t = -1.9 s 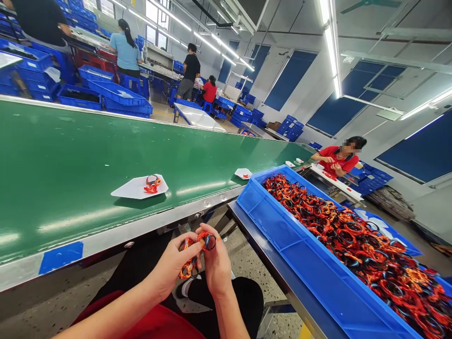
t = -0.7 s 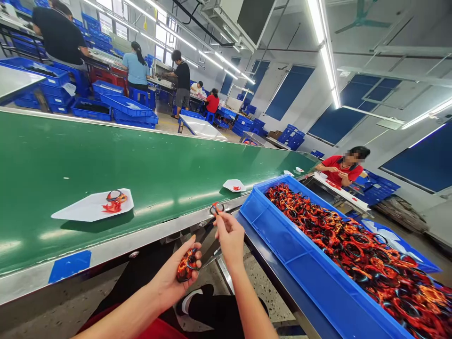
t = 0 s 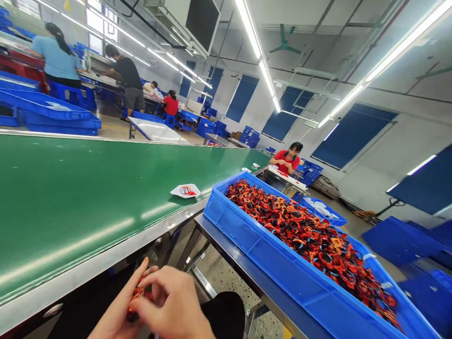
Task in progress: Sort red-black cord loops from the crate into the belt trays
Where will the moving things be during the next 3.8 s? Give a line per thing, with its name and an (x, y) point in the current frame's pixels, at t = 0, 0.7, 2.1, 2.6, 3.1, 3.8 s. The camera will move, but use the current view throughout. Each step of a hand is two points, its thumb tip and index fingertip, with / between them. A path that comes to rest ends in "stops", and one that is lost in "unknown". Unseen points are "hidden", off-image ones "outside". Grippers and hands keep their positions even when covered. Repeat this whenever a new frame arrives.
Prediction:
first bunch of red-black cord loops: (136, 303) (146, 308) hidden (159, 318) (155, 319) (152, 323)
red-black cord loop: hidden (172, 282) (179, 281) (185, 277) (182, 275) (174, 283)
left hand: (153, 267)/(155, 268) (164, 278)/(167, 277) unknown
right hand: (136, 300)/(137, 289) (177, 274)/(168, 270) (188, 281)/(177, 269) (192, 277)/(180, 270) (190, 275)/(176, 268) (169, 294)/(179, 271)

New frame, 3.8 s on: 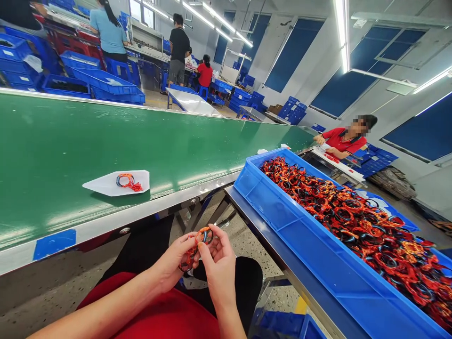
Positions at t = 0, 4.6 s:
red-black cord loop: (205, 235) (175, 160)

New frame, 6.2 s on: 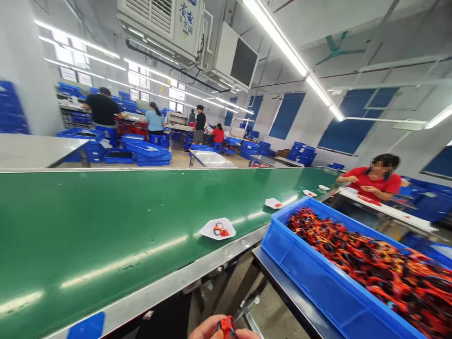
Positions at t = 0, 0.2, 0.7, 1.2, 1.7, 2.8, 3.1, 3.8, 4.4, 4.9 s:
red-black cord loop: hidden (221, 320) (224, 331) (225, 333) (222, 336) (242, 215) stops
red-black cord loop: hidden hidden hidden hidden hidden (196, 330) (201, 329) (221, 322) (226, 323) (224, 328)

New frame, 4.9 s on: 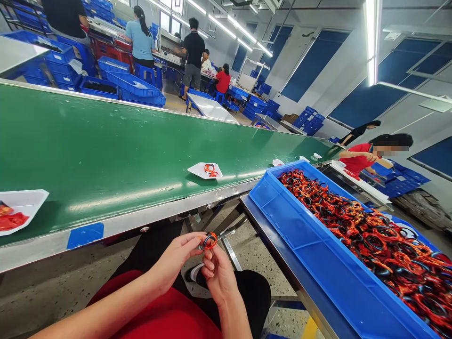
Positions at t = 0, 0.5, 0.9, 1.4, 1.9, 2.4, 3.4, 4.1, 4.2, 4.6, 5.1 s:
left hand: (203, 237)/(212, 239) (206, 250)/(211, 244) (208, 247)/(213, 242) (207, 247)/(213, 243) (208, 248)/(213, 244) (206, 246)/(209, 245) (205, 246)/(210, 244) (205, 247)/(211, 244) (205, 246)/(211, 243) (206, 244)/(210, 247) (205, 242)/(207, 245)

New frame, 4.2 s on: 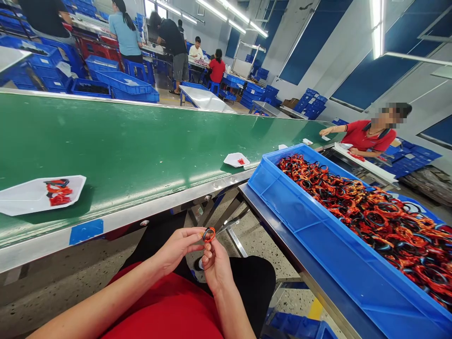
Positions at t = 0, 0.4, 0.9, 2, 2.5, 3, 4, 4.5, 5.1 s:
red-black cord loop: (209, 234) (208, 233) (202, 232) (196, 163) stops
second bunch of red-black cord loops: hidden hidden hidden hidden hidden (312, 170) (199, 199) (198, 201) (197, 212)
left hand: (204, 235)/(211, 232) (205, 232)/(209, 235) (204, 231)/(207, 234) (213, 196)/(212, 194) (234, 252)/(224, 259) (230, 254)/(221, 261) (201, 189)/(207, 192) (197, 194)/(203, 195) (195, 200)/(203, 201)
right hand: (211, 234)/(207, 235) (213, 234)/(206, 238) (210, 239)/(203, 232) (259, 226)/(251, 222) (293, 181)/(304, 169) (303, 172)/(310, 165) (197, 206)/(197, 184) (197, 202)/(206, 178) (224, 193)/(219, 199)

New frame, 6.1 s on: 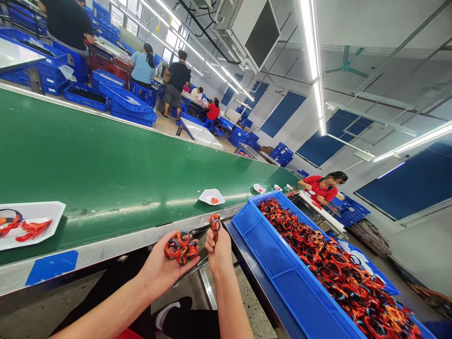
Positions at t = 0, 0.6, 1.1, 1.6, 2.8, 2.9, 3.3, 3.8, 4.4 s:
second bunch of red-black cord loops: (182, 248) (179, 243) (185, 255) (183, 258) (183, 274) (183, 274) (183, 274) (185, 260) (185, 253)
red-black cord loop: (215, 222) (194, 199) stops
red-black cord loop: hidden hidden (200, 240) (203, 242) (195, 247) (196, 247) (197, 246) (229, 196) (228, 190)
left hand: (181, 233)/(187, 235) (178, 229)/(186, 232) (186, 236)/(195, 240) (186, 239)/(193, 242) (197, 250)/(191, 266) (198, 251)/(191, 267) (196, 251)/(192, 266) (188, 245)/(196, 246) (185, 240)/(193, 236)
right hand: (215, 220)/(210, 224) (196, 235)/(193, 230) (207, 236)/(201, 241) (209, 241)/(204, 244) (209, 248)/(196, 246) (208, 249)/(196, 246) (202, 248)/(196, 250) (224, 196)/(224, 197) (213, 238)/(210, 234)

